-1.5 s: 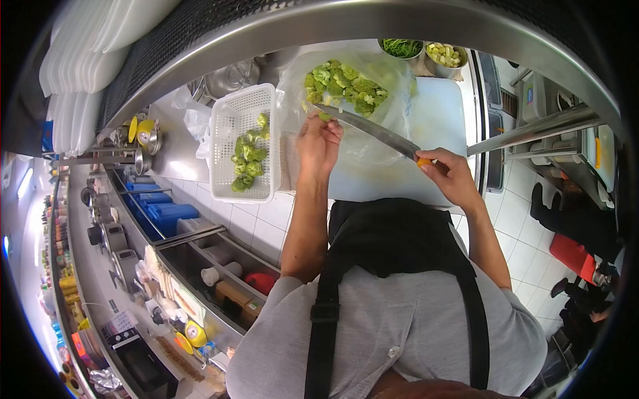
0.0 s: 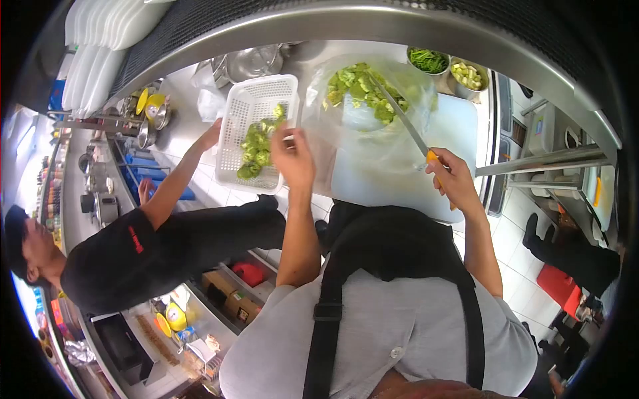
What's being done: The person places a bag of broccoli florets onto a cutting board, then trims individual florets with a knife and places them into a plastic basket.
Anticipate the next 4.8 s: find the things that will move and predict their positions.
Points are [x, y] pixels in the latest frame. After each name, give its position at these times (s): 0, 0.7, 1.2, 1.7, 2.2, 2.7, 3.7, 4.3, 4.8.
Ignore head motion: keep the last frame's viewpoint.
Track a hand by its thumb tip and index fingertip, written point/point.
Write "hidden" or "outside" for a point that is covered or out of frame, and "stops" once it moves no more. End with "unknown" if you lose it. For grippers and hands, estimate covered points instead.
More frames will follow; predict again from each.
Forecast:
large knife with orange handle: [413, 134] [432, 154] [428, 155] [422, 148] [395, 144] [395, 143] [397, 143] [396, 144] [388, 131]
broccoli floret: hidden [365, 111] [355, 106] [361, 116] [350, 117] [349, 117] [354, 114] [358, 113] [367, 120]
left hand: [300, 131]/[284, 121] [374, 119]/[366, 105] [356, 120]/[354, 107] [351, 103]/[363, 104] [337, 101]/[351, 99] [337, 101]/[350, 98] [346, 113]/[349, 114] [352, 111]/[352, 114] [360, 117]/[362, 117]
right hand: [432, 163]/[428, 154] [435, 177]/[435, 165] [432, 174]/[431, 161] [431, 165]/[428, 155] [425, 180]/[422, 165] [426, 179]/[423, 165] [426, 174]/[419, 167] [425, 173]/[418, 169] [415, 163]/[409, 158]

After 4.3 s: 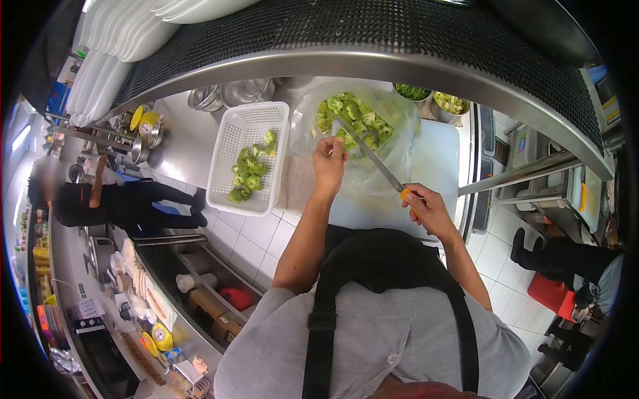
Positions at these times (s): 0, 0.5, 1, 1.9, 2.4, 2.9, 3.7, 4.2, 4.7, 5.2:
large knife with orange handle: [381, 168] [373, 156] [380, 165] [402, 159] [403, 157] [401, 175] [398, 172] [385, 164] [386, 168] [403, 164]
broccoli floret: [345, 140] [354, 146] [356, 154] [345, 143] [253, 166] hidden hidden hidden hidden hidden
left hand: [340, 137]/[340, 140] [348, 143]/[350, 143] [346, 153]/[351, 153] [352, 146]/[342, 137] [262, 168]/[248, 163] [367, 148]/[362, 140] [347, 142]/[345, 136] [342, 138]/[337, 134] [345, 138]/[337, 134] [347, 130]/[344, 127]
right hand: [409, 194]/[403, 190] [399, 185]/[394, 181] [403, 180]/[392, 180] [426, 185]/[414, 182] [428, 183]/[418, 179] [420, 200]/[410, 196] [414, 196]/[408, 188] [412, 197]/[409, 187] [412, 199]/[408, 190] [420, 189]/[414, 181]

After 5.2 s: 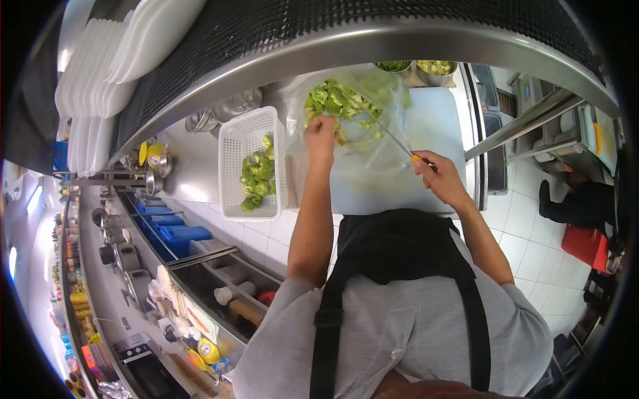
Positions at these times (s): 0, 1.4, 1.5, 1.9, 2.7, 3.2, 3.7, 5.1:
large knife with orange handle: [396, 141] [393, 146] [391, 144] [390, 155] [382, 142] stops
broccoli floret: [337, 135] [331, 140] [327, 144] [313, 162] [302, 165] hidden hidden hidden
broccoli floret: hidden [343, 127] [340, 129] [311, 144] [301, 149] hidden hidden hidden
left hand: [334, 119]/[331, 116] [346, 132]/[336, 123] [343, 135]/[332, 124] [308, 143]/[311, 136] [292, 149]/[298, 142] [316, 134]/[315, 131] [322, 120]/[315, 121] [305, 128]/[318, 114]
right hand: [419, 163]/[412, 155] [404, 161]/[401, 153] [403, 158]/[399, 150] [403, 170]/[397, 160] [411, 167]/[406, 156] stops

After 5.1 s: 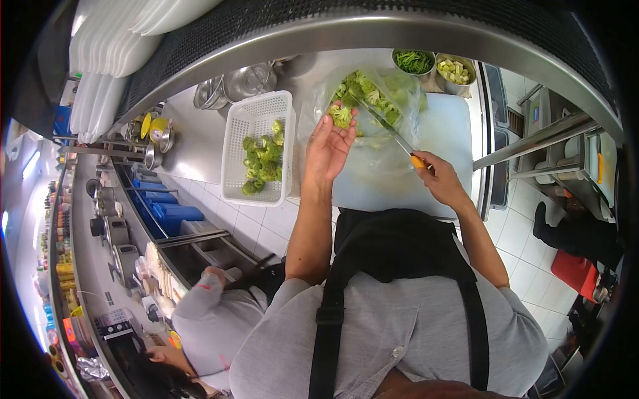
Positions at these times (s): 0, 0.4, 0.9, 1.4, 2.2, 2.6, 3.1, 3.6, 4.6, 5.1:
large knife with orange handle: [397, 138] [398, 138] [401, 143] [406, 152] [386, 145] [386, 143] [401, 152] [406, 152] [398, 141] [394, 152]
round broccoli floret: hidden hidden hidden [344, 116] [343, 117] [345, 121] [335, 136] [253, 127] stops
broccoli floret: hidden hidden hidden hidden hidden hidden hidden hidden [330, 102] [342, 123]
left hand: [325, 115]/[338, 103] [332, 117]/[337, 104] [352, 106]/[342, 98] [343, 117]/[340, 111] [335, 115]/[338, 111] [340, 120]/[339, 118] [321, 141]/[324, 129] [312, 133]/[313, 125] [334, 107]/[328, 103] [337, 123]/[338, 118]

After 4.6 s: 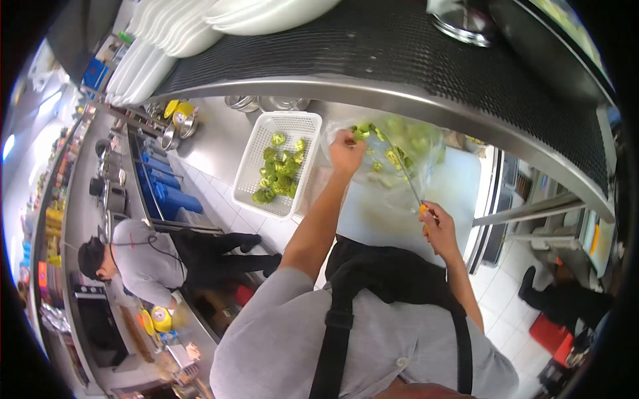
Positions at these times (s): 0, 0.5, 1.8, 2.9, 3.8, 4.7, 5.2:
large knife with orange handle: [411, 187] [406, 196] [405, 199] [412, 196] [414, 197] [408, 201] [395, 199]
broccoli floret: [357, 136] [364, 159] [369, 171] hidden hidden hidden hidden
left hand: [360, 141]/[355, 136] [360, 158]/[361, 153] [374, 177]/[367, 170] [326, 161]/[317, 152] [380, 183]/[376, 175] [364, 172]/[364, 167] [371, 183]/[365, 173]
right hand: [425, 213]/[422, 203] [423, 218]/[418, 209] [427, 218]/[421, 218] [427, 215]/[422, 213] [432, 220]/[426, 215] [423, 217]/[420, 212] [417, 220]/[416, 218]

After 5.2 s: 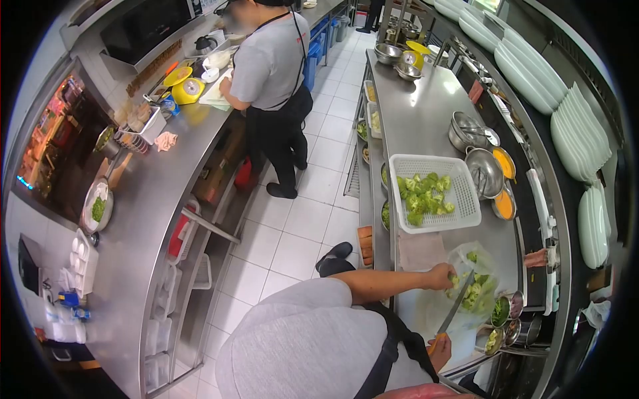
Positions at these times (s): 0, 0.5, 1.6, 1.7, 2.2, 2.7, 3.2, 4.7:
broccoli floret: [454, 283] [454, 284] [458, 285] [458, 282] [451, 283] [449, 280] [449, 281] [467, 275]
left hand: [450, 286]/[453, 277] [448, 285]/[455, 276] [454, 287]/[461, 278] [455, 287]/[461, 277] [444, 285]/[453, 274] [443, 284]/[451, 274] [443, 284]/[449, 274] [467, 277]/[469, 273]
right hand: [444, 336]/[440, 333] [444, 337]/[440, 334] [446, 335]/[444, 330] [448, 332]/[445, 327] [450, 327]/[446, 324] [449, 328]/[443, 326] [448, 330]/[441, 328] [432, 351]/[438, 344]

